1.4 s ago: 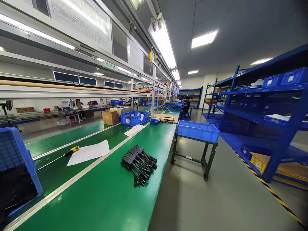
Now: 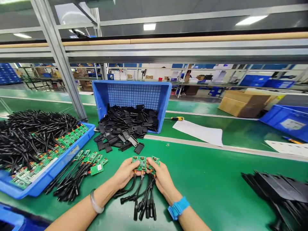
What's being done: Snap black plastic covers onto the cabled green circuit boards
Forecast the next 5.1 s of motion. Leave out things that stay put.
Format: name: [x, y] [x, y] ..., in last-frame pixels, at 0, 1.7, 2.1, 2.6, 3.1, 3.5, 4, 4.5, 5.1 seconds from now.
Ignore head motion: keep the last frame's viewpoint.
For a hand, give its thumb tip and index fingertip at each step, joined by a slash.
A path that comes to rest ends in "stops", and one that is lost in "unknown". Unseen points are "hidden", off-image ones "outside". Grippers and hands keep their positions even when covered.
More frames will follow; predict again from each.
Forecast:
bunch of cabled green circuit boards: [143, 175] [149, 169] [93, 159] hidden hidden hidden hidden hidden hidden
green circuit board with black cables: hidden hidden hidden [84, 145] [154, 157] [148, 155] [138, 164] [136, 161] [135, 165]
black plastic base shell: hidden hidden hidden hidden hidden [127, 145] [132, 161] [132, 158] [133, 162]
left hand: [143, 163]/[146, 162] [149, 192]/[144, 164] [89, 163]/[92, 148] [80, 153]/[80, 151] [110, 164]/[111, 151] [122, 151]/[127, 143] [135, 153]/[139, 159] [138, 162]/[139, 154] [138, 158]/[136, 157]
right hand: [148, 159]/[146, 161] [147, 166]/[146, 155] [137, 175]/[139, 157] [134, 176]/[132, 175] [153, 159]/[151, 154] [148, 161]/[150, 151] [146, 166]/[142, 162] [146, 168]/[141, 163] [139, 172]/[144, 181]

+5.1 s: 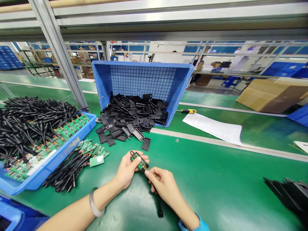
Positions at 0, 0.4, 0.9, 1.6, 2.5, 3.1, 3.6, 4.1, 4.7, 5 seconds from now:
green circuit board with black cables: [140, 162] [140, 163] [140, 163] [144, 171] [144, 171] [142, 168] [139, 159] [138, 158] [142, 163] [145, 168]
black plastic base shell: [138, 160] [139, 161] [139, 161] [143, 167] [144, 167] [142, 163] [140, 157] [139, 156] [144, 159] [145, 162]
left hand: [144, 156]/[141, 154] [143, 156]/[140, 154] [143, 157]/[140, 155] [151, 172]/[151, 175] [147, 174]/[149, 178] [150, 164]/[148, 164] [149, 168]/[146, 154] [148, 162]/[145, 155] [155, 179]/[152, 167] [155, 184]/[153, 166]
right hand: [145, 171]/[149, 180] [145, 169]/[146, 178] [145, 168]/[149, 177] [150, 167]/[146, 166] [150, 168]/[147, 169] [157, 152]/[157, 156] [167, 135]/[165, 136] [145, 126]/[143, 124] [154, 157]/[156, 156] [152, 156]/[154, 157]

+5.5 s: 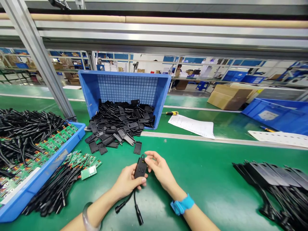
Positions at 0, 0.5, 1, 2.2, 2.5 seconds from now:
green circuit board with black cables: [140, 171] [143, 168] [174, 156] [175, 152] [175, 152]
green circuit board with black cables: hidden hidden hidden [149, 158] [140, 158]
black plastic base shell: [138, 148] [138, 148] [138, 148] [138, 153] [133, 158]
black plastic cover: [141, 168] [142, 164] [172, 153] [173, 150] [173, 150]
left hand: [150, 179]/[147, 170] [151, 186]/[141, 155] [78, 167]/[85, 159] [142, 159]/[138, 156] [144, 165]/[141, 162]
right hand: [145, 158]/[145, 156] [140, 165]/[142, 151] [160, 157]/[158, 150] [150, 160]/[151, 163] [145, 164]/[144, 159]

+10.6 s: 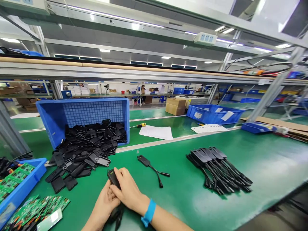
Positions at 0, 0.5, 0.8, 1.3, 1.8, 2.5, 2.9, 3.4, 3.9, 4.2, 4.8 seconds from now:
green circuit board with black cables: [115, 182] [140, 165] [145, 162] [151, 160] stops
green circuit board with black cables: hidden hidden hidden hidden hidden [44, 195] [125, 162] [110, 174] [105, 181] [105, 184] [105, 185]
black plastic base shell: [103, 162] [103, 162] [103, 162] [103, 162] [103, 162] [103, 162] [104, 163] [103, 177] [103, 179] [104, 182] [104, 184]
black plastic cover: [114, 178] [138, 162] [143, 159] [150, 159] stops
left hand: [123, 193]/[116, 174] [118, 190]/[114, 175] [117, 189]/[114, 175] [120, 196]/[119, 177] outside [17, 217]/[9, 225] [97, 171]/[105, 157] [110, 181]/[107, 172] [106, 179]/[107, 172] [106, 177]/[107, 176] [106, 178]/[106, 177]
right hand: [114, 185]/[113, 168] [142, 168]/[140, 156] [145, 164]/[147, 154] [133, 169]/[133, 159] [117, 195]/[111, 191] [112, 199]/[106, 196] [123, 166]/[116, 171] [118, 177]/[116, 173] [115, 184]/[109, 181] [113, 188]/[109, 185] [109, 191]/[113, 202]

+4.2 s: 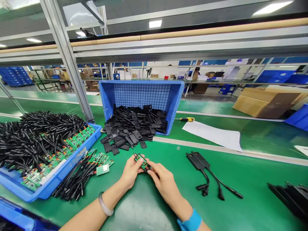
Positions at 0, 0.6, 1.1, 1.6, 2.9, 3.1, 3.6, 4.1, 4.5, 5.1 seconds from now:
green circuit board with black cables: [142, 163] [142, 164] [142, 165] [141, 164] [146, 172] [144, 167] [145, 166] [144, 164] [146, 165] [149, 172]
black plastic base shell: [141, 160] [140, 162] [140, 163] [141, 162] [146, 169] [145, 165] [146, 164] [144, 162] [146, 163] hidden
black plastic cover: [143, 144] [143, 144] [143, 144] [143, 144] [143, 144] [143, 144] [143, 144] [149, 148] [152, 165] [150, 169]
left hand: [145, 158]/[144, 157] [145, 159]/[143, 157] [144, 159]/[143, 158] [148, 160]/[147, 159] [152, 175]/[152, 177] [151, 166]/[151, 166] [153, 166]/[151, 164] [153, 173]/[150, 160] [157, 179]/[154, 168] [159, 180]/[157, 171]
right hand: [150, 170]/[145, 165] [146, 171]/[147, 181] [146, 169]/[148, 179] [148, 169]/[150, 176] [151, 168]/[152, 172] [168, 152]/[166, 154] [161, 142]/[161, 144] [154, 151]/[150, 147] [157, 160]/[156, 155] [155, 160]/[153, 168]

